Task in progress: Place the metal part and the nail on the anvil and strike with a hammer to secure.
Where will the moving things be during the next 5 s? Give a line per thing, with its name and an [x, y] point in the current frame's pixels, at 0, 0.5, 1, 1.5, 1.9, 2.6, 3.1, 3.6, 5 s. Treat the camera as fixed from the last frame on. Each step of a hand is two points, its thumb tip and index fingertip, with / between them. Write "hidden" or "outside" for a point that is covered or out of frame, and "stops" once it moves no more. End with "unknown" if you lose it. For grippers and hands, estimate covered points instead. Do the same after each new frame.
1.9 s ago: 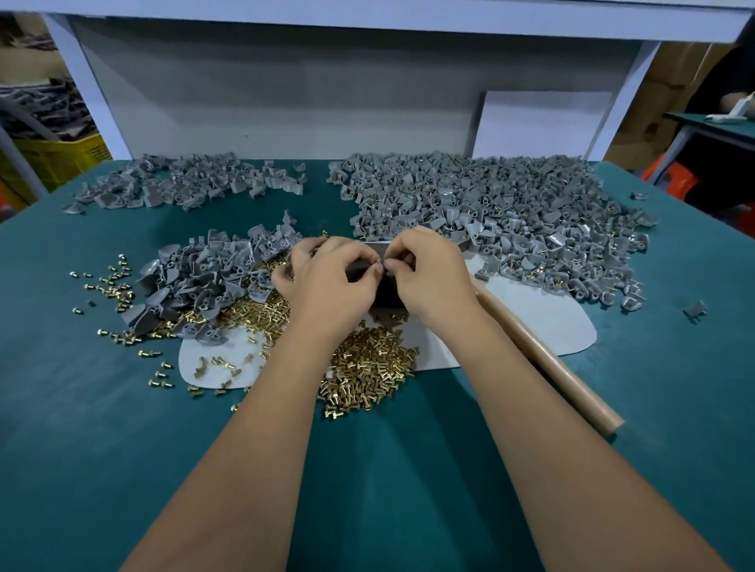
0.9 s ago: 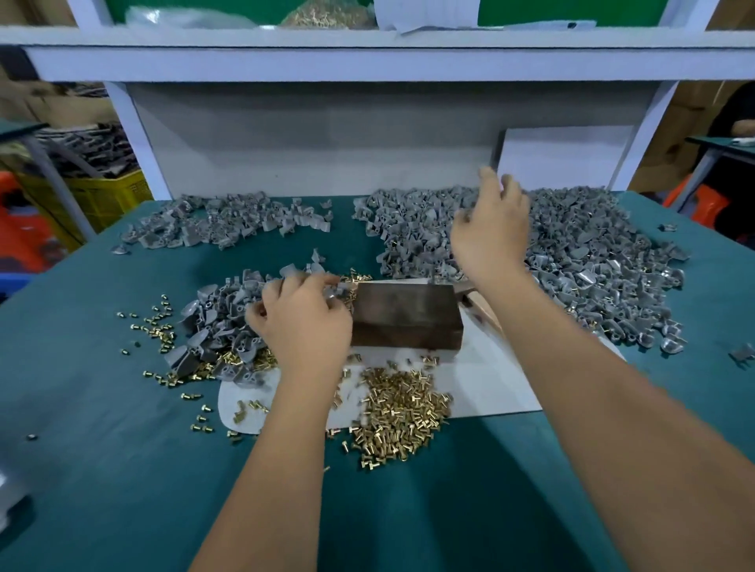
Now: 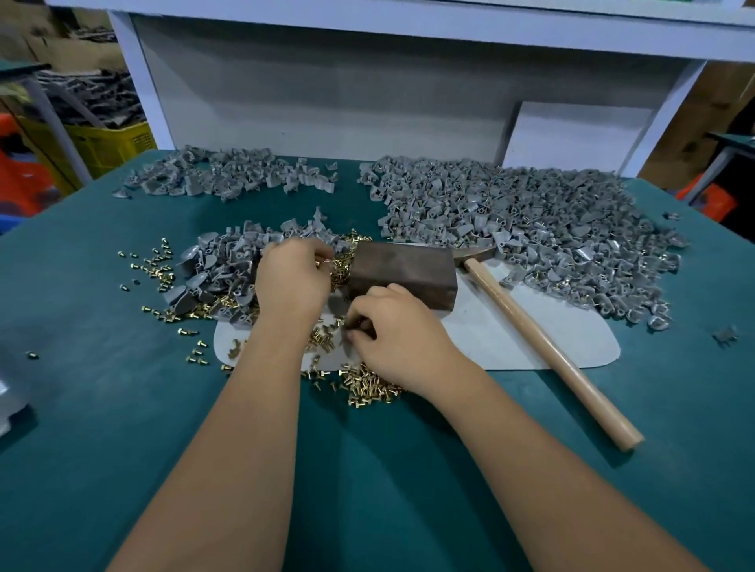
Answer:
small grey metal part: hidden [333, 236] [362, 248] [384, 258] [388, 256] [396, 256] [399, 254] [401, 256] [408, 265]
left hand: [322, 259]/[331, 248] [357, 236]/[353, 216] [377, 256]/[378, 242] [392, 264]/[395, 249] [384, 264]/[396, 230] [395, 252]/[395, 255] [377, 266]/[402, 231] [401, 264]/[405, 232] [403, 267]/[406, 237]
right hand: [349, 327]/[346, 322] [342, 330]/[343, 315] [349, 319]/[351, 317] [423, 261]/[419, 255] [432, 261]/[424, 252] [426, 265]/[414, 249] [428, 267]/[412, 237] [427, 265]/[412, 236] [419, 261]/[411, 223]

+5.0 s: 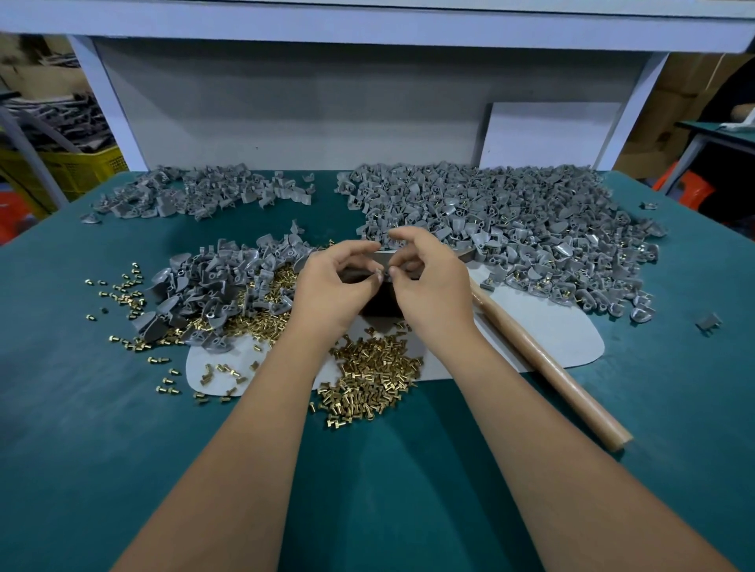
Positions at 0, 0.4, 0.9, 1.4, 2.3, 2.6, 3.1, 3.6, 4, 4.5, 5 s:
right hand: [396, 269]/[384, 231] [398, 268]/[374, 217] [394, 266]/[374, 224] [388, 269]/[389, 269] [388, 265]/[384, 268] [410, 240]/[394, 255] [388, 263]/[384, 266] [390, 265]/[386, 268] [392, 264]/[386, 268] [388, 266]/[384, 269] [471, 282]/[490, 276]

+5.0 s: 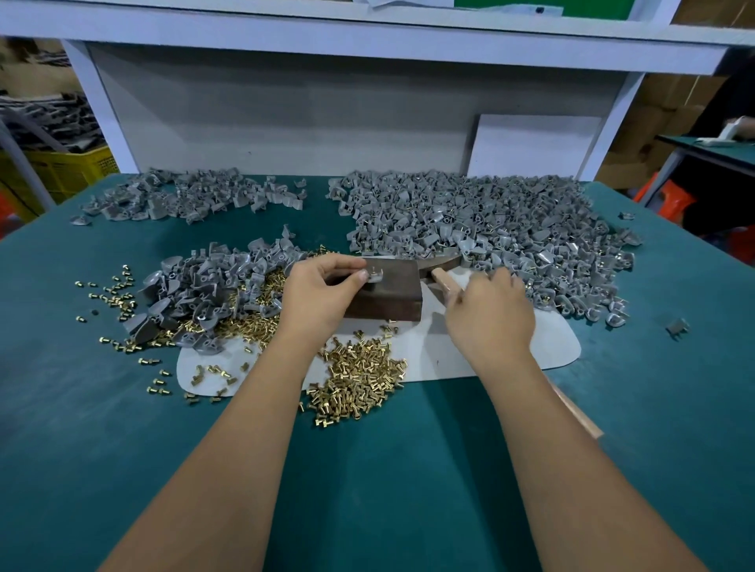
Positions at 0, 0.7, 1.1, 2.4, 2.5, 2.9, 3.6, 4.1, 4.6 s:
wooden-handled hammer: [510, 346] [519, 305] [507, 301] [500, 312] [494, 326] [495, 294] [505, 309] [508, 310] [500, 296]
right hand: [457, 287]/[475, 282] [468, 267]/[471, 248] [451, 257]/[439, 210] [445, 295]/[407, 230] [433, 297]/[395, 233] [442, 266]/[418, 195] [438, 270]/[399, 209] [440, 269]/[405, 208] [464, 254]/[448, 212]

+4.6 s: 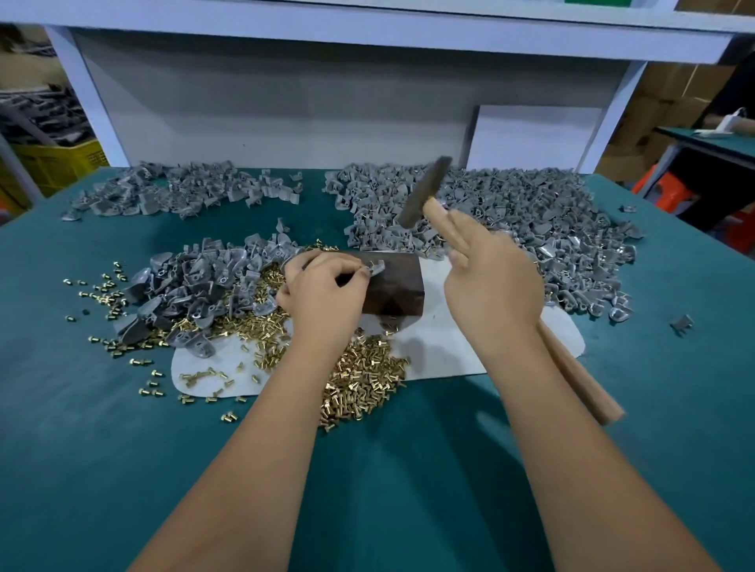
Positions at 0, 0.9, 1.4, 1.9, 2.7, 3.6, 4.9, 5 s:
wooden-handled hammer: [505, 292] [517, 341] [494, 331] [494, 331] [513, 326] [518, 294] [519, 292] [516, 312]
right hand: [467, 249]/[450, 206] [429, 263]/[433, 249] [372, 257]/[377, 258] [381, 261]/[378, 268] [468, 297]/[470, 298] [472, 271]/[445, 205] [485, 259]/[480, 218] [479, 280]/[477, 253]

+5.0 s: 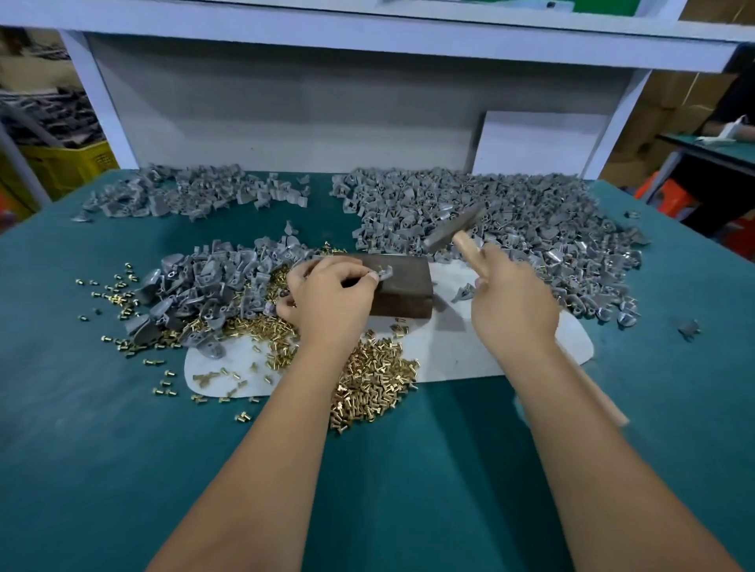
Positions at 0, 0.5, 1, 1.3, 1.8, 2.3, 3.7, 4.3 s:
wooden-handled hammer: [527, 316] [521, 332] [532, 331] stops
small grey metal part: [385, 272] [383, 276] [392, 277] [397, 255] hidden hidden hidden hidden
left hand: [373, 269]/[378, 279] [373, 268]/[379, 280] [384, 271]/[387, 269] [354, 258]/[365, 254] [331, 266]/[349, 248] [286, 297]/[297, 273] [304, 297]/[315, 278] [362, 279]/[379, 250]
right hand: [489, 284]/[487, 257] [475, 298]/[476, 282] [394, 279]/[400, 260] [394, 249]/[403, 255] [396, 229]/[400, 199] [332, 328]/[323, 324] [396, 279]/[386, 272] [401, 281]/[392, 265]

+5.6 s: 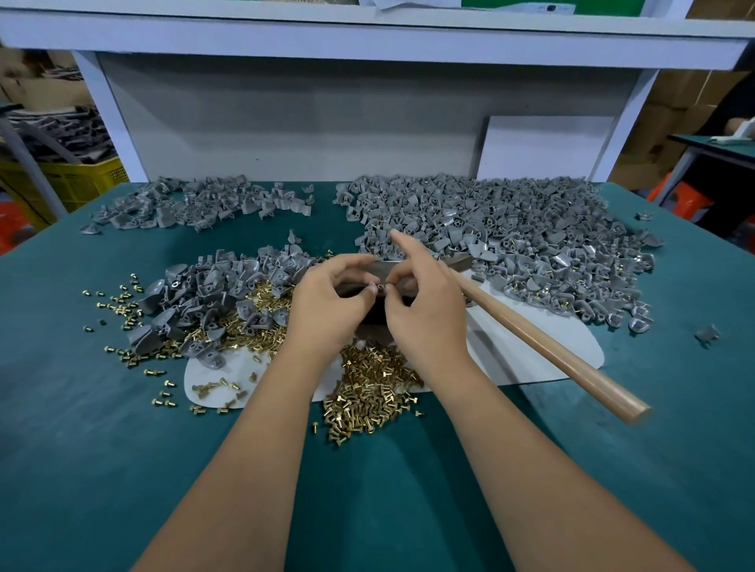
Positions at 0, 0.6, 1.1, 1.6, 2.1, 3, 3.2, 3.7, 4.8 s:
left hand: [375, 289]/[379, 257] [375, 293]/[377, 261] [378, 290]/[382, 260] [379, 287]/[380, 263] [380, 287]/[381, 264] [380, 288]/[385, 278] [380, 288]/[386, 279] [378, 284]/[380, 271] [380, 288]/[385, 277]
right hand: [388, 288]/[388, 229] [392, 281]/[359, 223] [386, 285]/[381, 279] [384, 278]/[383, 281] [383, 276]/[383, 283] [386, 277]/[384, 281] [387, 277]/[383, 282] [401, 261]/[386, 265] [383, 276]/[382, 282]

